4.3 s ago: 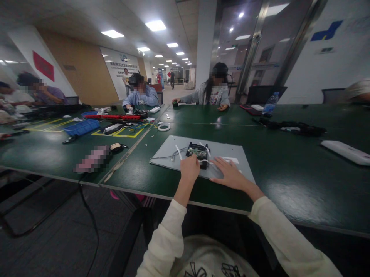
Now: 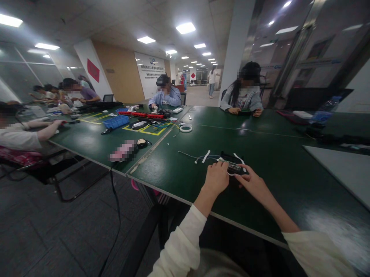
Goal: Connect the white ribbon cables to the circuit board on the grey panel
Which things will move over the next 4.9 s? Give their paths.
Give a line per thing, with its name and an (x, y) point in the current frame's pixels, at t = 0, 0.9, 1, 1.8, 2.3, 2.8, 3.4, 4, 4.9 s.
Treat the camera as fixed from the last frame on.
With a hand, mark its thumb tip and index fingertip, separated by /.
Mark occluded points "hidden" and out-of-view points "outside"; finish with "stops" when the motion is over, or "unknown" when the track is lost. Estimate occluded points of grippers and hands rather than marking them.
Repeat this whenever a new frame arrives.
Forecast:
circuit board in black bracket with white ribbon cables: (232, 165) (231, 166) (231, 166) (231, 166) (231, 166) (231, 167) (228, 168) (223, 166) (223, 167)
left hand: (227, 171)/(229, 167) (226, 169)/(225, 171) (228, 167)/(226, 169) (230, 172)/(228, 174) (242, 183)/(243, 182) (236, 186)/(237, 181) (220, 183)/(226, 179) (205, 173)/(210, 163) (198, 164)/(199, 159)
right hand: (236, 175)/(237, 167) (241, 174)/(239, 171) (241, 173)/(239, 171) (241, 177)/(240, 178) (243, 179)/(242, 177) (241, 181)/(240, 175) (239, 162)/(237, 158) (234, 164)/(232, 157) (243, 163)/(242, 166)

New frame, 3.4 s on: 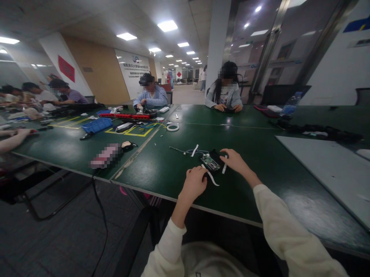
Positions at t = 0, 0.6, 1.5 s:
left hand: (204, 177)/(210, 173) (191, 170)/(195, 159) (183, 162)/(184, 157)
right hand: (221, 156)/(220, 152) (217, 158)/(215, 152) (224, 157)/(224, 159)

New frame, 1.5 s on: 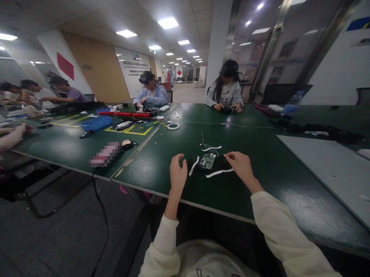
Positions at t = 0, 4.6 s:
circuit board in black bracket with white ribbon cables: (208, 161) (199, 158)
flat grey panel: (331, 167) (231, 167)
left hand: (184, 161)/(184, 155) (191, 152)/(192, 153)
right hand: (225, 156)/(225, 158) (234, 193)/(225, 184)

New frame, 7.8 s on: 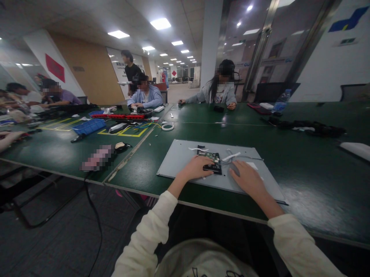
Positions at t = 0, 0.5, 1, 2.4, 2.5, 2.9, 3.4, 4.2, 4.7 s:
left hand: (213, 173)/(216, 166) (214, 172)/(217, 165) (214, 172)/(216, 166) (199, 157)/(199, 149) (204, 161)/(204, 153) (207, 158)/(209, 155) (204, 151)/(202, 146) (208, 154)/(205, 152) (202, 152)/(205, 149)
right hand: (232, 170)/(232, 163) (231, 157)/(228, 154) (208, 148)/(212, 153) (211, 149)/(211, 152) (211, 149)/(212, 153) (209, 149)/(212, 153) (211, 149)/(213, 153) (236, 150)/(234, 150) (220, 156)/(217, 152)

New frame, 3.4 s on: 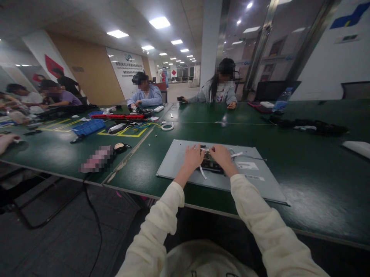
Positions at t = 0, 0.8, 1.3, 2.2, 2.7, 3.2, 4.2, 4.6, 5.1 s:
left hand: (204, 151)/(201, 146) (208, 155)/(205, 152) (201, 152)/(205, 149) (203, 172)/(202, 164) (204, 170)/(207, 167) (204, 170)/(207, 166) (201, 169)/(207, 165) (203, 167)/(209, 162) (206, 167)/(207, 164)
right hand: (211, 149)/(213, 153) (236, 150)/(234, 150) (220, 156)/(217, 152) (220, 157)/(225, 160) (224, 168)/(221, 163) (243, 190)/(240, 184) (221, 169)/(216, 152) (216, 168)/(210, 149) (213, 162)/(214, 148)

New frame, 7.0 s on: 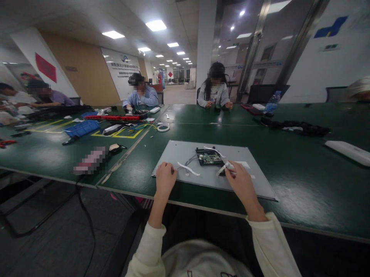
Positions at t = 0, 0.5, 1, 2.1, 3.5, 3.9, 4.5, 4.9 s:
left hand: (174, 170)/(174, 171) (174, 166)/(173, 168) (172, 165)/(172, 168) (208, 166)/(211, 159) (208, 168)/(210, 160) (209, 154)/(210, 152) (210, 151)/(210, 149) (209, 151)/(209, 146)
right hand: (226, 169)/(226, 161) (220, 176)/(218, 166) (220, 176)/(217, 173) (225, 174)/(221, 170) (229, 176)/(227, 166) (226, 157)/(223, 156) (216, 153)/(218, 156) (217, 148)/(218, 150)

